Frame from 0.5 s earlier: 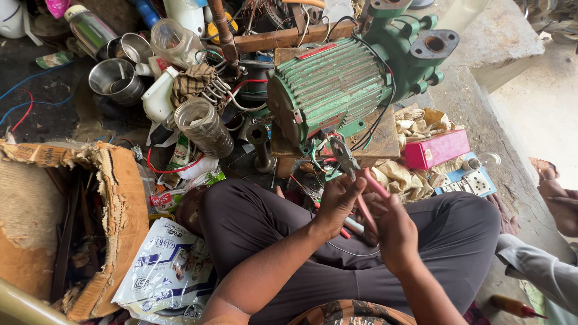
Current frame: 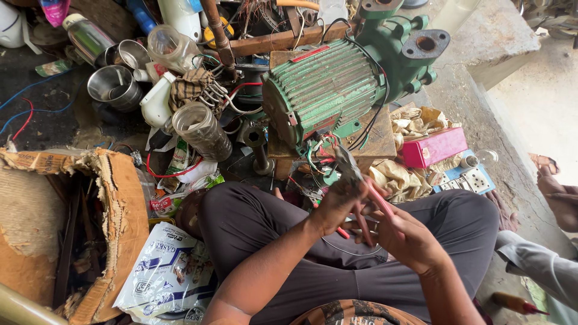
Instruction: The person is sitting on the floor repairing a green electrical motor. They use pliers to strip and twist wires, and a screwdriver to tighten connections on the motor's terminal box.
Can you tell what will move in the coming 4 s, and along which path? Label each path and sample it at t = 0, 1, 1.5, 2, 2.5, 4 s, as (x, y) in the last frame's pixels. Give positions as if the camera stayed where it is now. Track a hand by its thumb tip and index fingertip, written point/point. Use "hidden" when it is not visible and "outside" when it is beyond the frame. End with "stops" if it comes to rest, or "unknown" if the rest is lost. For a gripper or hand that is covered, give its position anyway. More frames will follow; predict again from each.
pliers with pink handles: (358, 181) (350, 175) (351, 176) (350, 178) (351, 176) (348, 172)
left hand: (361, 185)/(376, 188) (338, 165)/(358, 150) (331, 163)/(351, 148) (333, 165)/(349, 147) (336, 165)/(356, 149) (326, 160)/(348, 147)
right hand: (396, 218)/(363, 199) (360, 212)/(356, 179) (356, 203)/(356, 191) (375, 210)/(353, 190) (356, 210)/(356, 188) (356, 207)/(352, 180)

